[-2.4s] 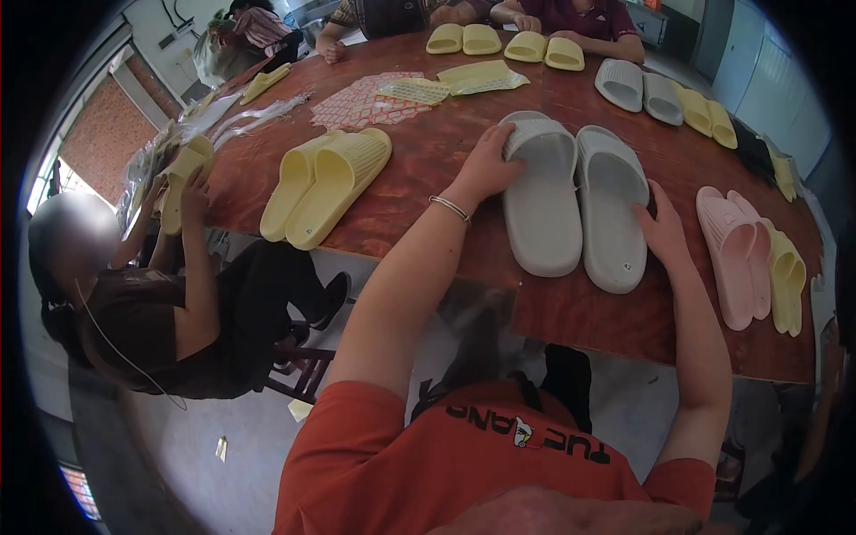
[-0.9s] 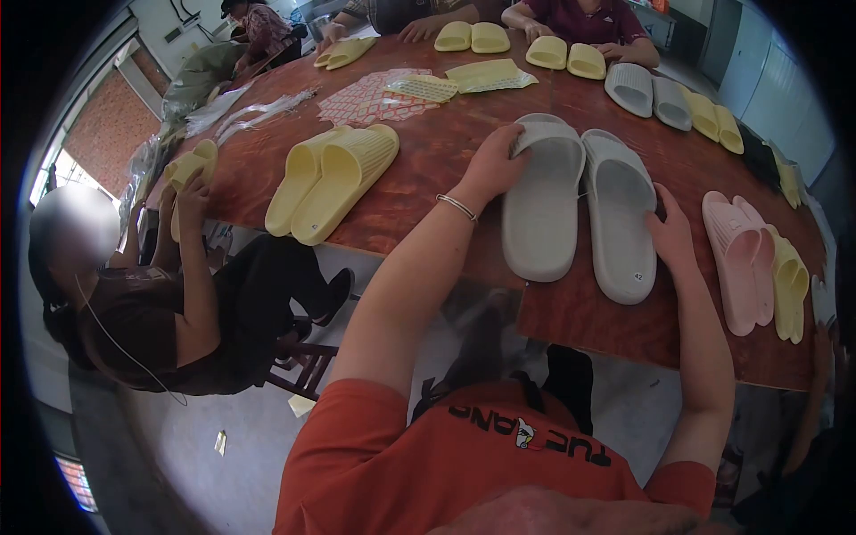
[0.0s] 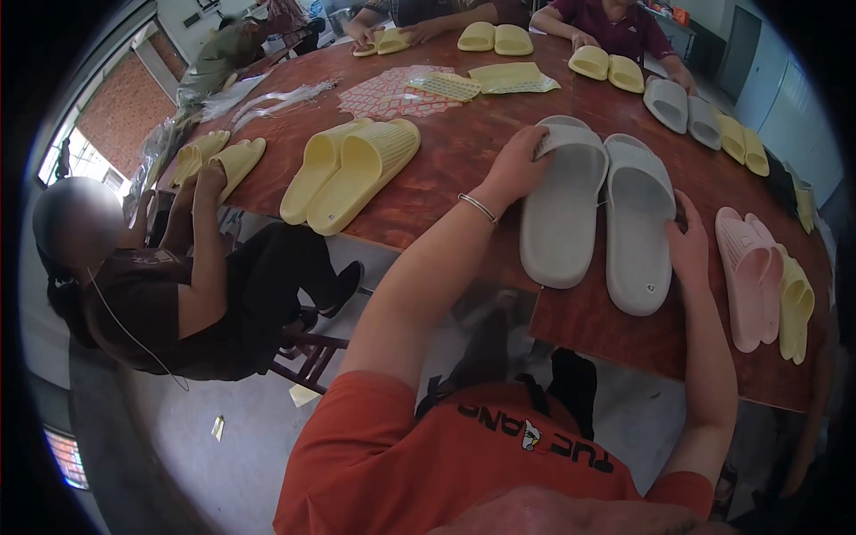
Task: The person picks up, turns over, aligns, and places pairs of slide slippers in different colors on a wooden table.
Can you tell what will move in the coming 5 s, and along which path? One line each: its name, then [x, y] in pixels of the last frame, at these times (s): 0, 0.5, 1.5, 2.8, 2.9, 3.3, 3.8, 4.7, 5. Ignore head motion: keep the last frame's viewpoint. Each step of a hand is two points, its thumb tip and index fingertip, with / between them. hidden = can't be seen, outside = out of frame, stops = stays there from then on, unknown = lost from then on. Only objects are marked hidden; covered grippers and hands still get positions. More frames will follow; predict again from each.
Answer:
gray slide slipper (left foot): [562, 202] [561, 199] [558, 197] [547, 190] [548, 189] [555, 204] stops
gray slide slipper (right foot): [638, 223] [640, 221] [656, 220] [656, 216] [659, 215] [642, 226] [629, 225] stops
left hand: [552, 155]/[547, 129] [551, 151]/[546, 125] [543, 150]/[537, 127] [535, 142]/[530, 121] [535, 139]/[530, 118] [554, 155]/[545, 132] [553, 154]/[544, 131] [554, 154]/[545, 131] [548, 150]/[522, 112]
right hand: [670, 222]/[674, 193] [673, 219]/[679, 189] [688, 213]/[697, 189] [692, 214]/[701, 192] [693, 213]/[700, 191] [674, 220]/[685, 191] [663, 222]/[670, 190] stops

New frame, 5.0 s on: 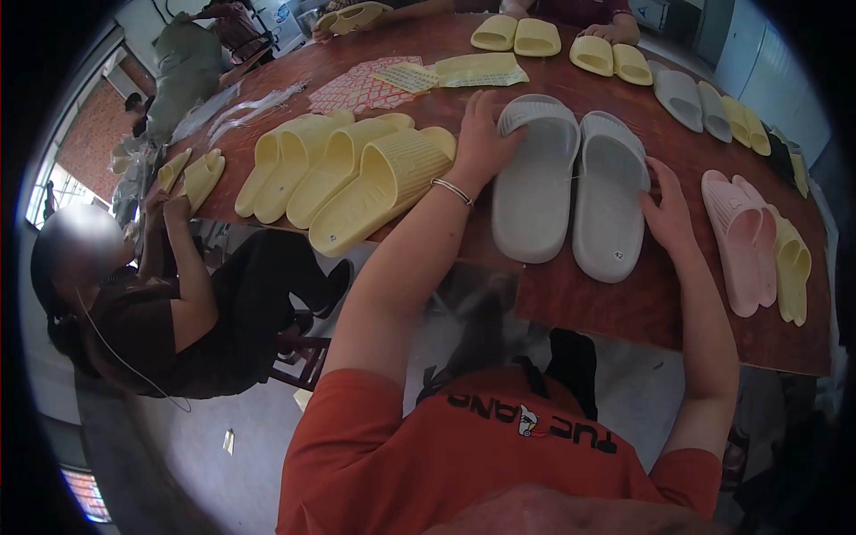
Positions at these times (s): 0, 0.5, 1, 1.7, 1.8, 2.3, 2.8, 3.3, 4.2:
left hand: [520, 128]/[489, 94] [355, 70]/[334, 61] [283, 118]/[260, 116] [547, 143]/[543, 112] [555, 134]/[545, 106] [553, 131]/[541, 108] [510, 109]/[507, 109] stops

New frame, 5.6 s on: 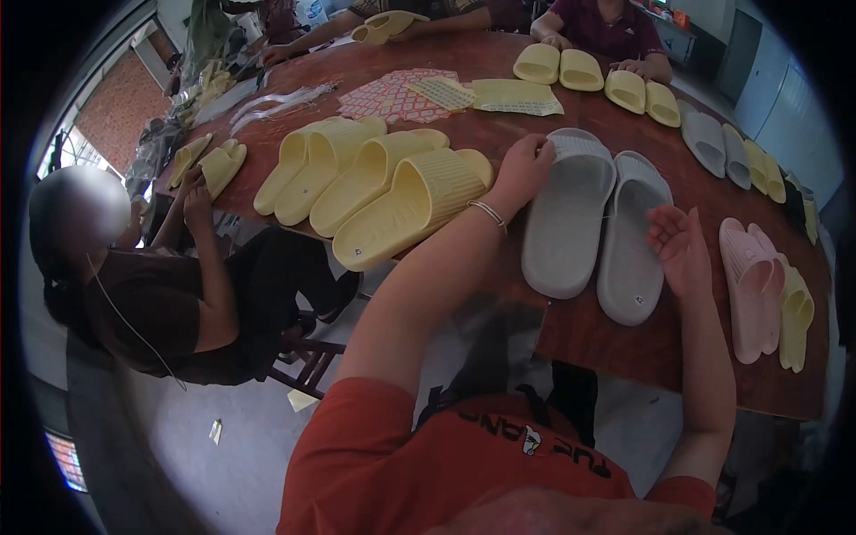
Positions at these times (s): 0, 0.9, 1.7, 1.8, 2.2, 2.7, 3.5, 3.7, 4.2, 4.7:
gray slide slipper (left foot): [567, 214] [567, 214] [567, 214] [567, 214] [567, 214] [573, 215] [719, 292] [737, 292] [750, 288] [753, 296]
gray slide slipper (right foot): [635, 237] [635, 237] [635, 237] [635, 237] [635, 237] [642, 248] [765, 307] [775, 313] [777, 301] [779, 311]
yellow slide slipper (left foot): [368, 178] [368, 178] [368, 178] [368, 178] [368, 178] [368, 178] [368, 178] [368, 178] [368, 178] [397, 150]
left hand: [552, 145]/[547, 141] [553, 144]/[547, 141] [552, 144]/[546, 142] [553, 143]/[546, 141] [558, 141]/[549, 142] [564, 137]/[584, 148] [556, 161]/[552, 155] [557, 164]/[553, 158] [566, 174]/[561, 166] [405, 165]/[399, 143]
right hand: [693, 210]/[663, 208] [653, 230]/[641, 217] [522, 482]/[490, 506] [524, 486]/[494, 506] [583, 443]/[561, 445] [615, 203]/[635, 212] [744, 279]/[749, 283] [760, 283]/[764, 287] [776, 273]/[781, 275] [710, 208]/[723, 199]

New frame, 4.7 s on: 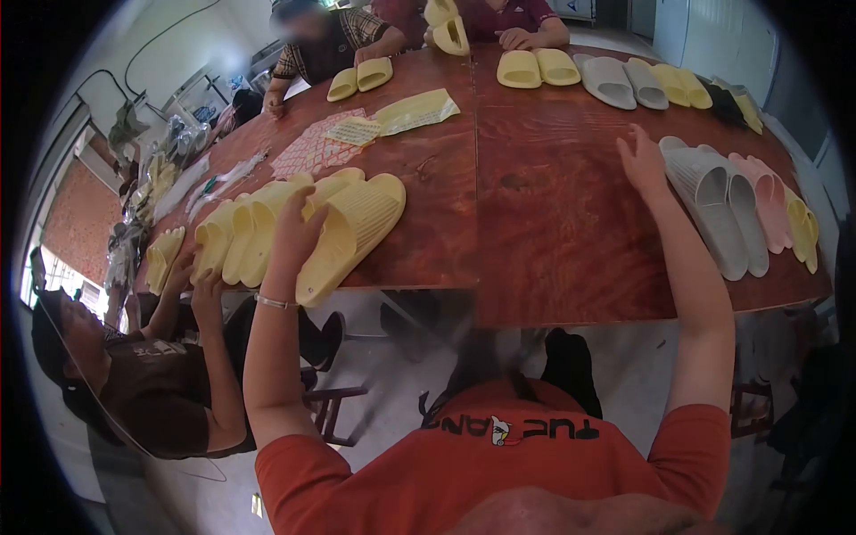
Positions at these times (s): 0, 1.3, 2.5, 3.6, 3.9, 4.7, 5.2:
yellow slide slipper (left foot): [325, 195] [484, 163] [482, 167] [475, 172] [476, 166] [464, 148] [502, 165]
yellow slide slipper (right foot): [350, 235] [518, 198] [519, 197] [519, 197] [528, 182] [571, 158] [556, 164]
left hand: [323, 207]/[314, 191] [471, 144]/[459, 128] [452, 167]/[443, 157] [466, 172]/[450, 160] [463, 160]/[456, 147] [447, 154]/[452, 137] [489, 164]/[497, 155]
right hand: [620, 139]/[632, 125] [602, 163]/[603, 155] [602, 162]/[601, 154] [572, 169]/[573, 152] [555, 178]/[565, 145] [596, 151]/[596, 142] [567, 161]/[560, 165]

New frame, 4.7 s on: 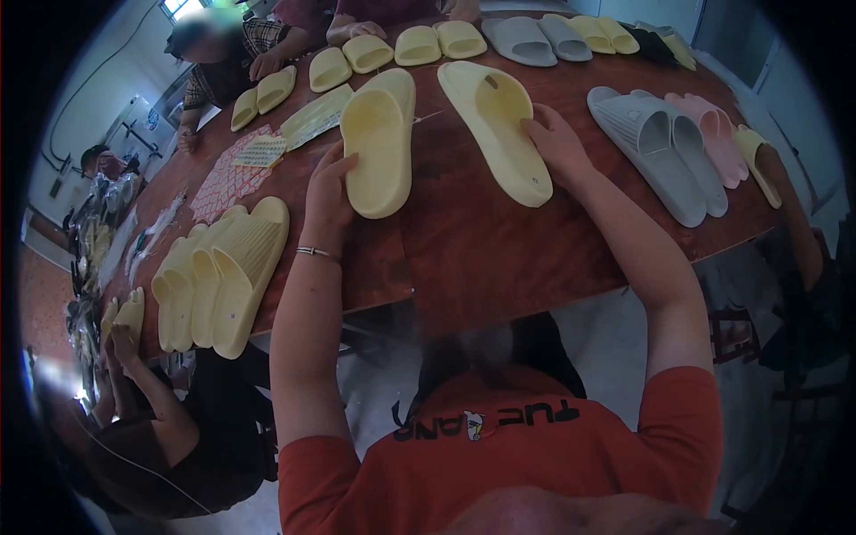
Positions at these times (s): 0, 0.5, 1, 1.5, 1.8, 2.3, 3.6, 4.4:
yellow slide slipper (left foot): [379, 143] [424, 151] [409, 152] [411, 166] [407, 166] [385, 154] [371, 160] [349, 135]
yellow slide slipper (right foot): [496, 131] [480, 142] [482, 158] [481, 160] [480, 157] [513, 120] [492, 136] [472, 126]
left hand: [358, 159]/[361, 137] [404, 160]/[412, 146] [413, 170]/[436, 164] [407, 161]/[433, 160] [420, 187]/[428, 174] [354, 144]/[365, 148] [345, 159]/[340, 159] [331, 150]/[322, 140]
right hand: [522, 119]/[521, 109] [492, 137]/[484, 142] [486, 145]/[475, 154] [484, 148]/[474, 159] [486, 145]/[475, 157] [525, 107]/[514, 121] [525, 128]/[533, 133] [512, 133]/[522, 98]

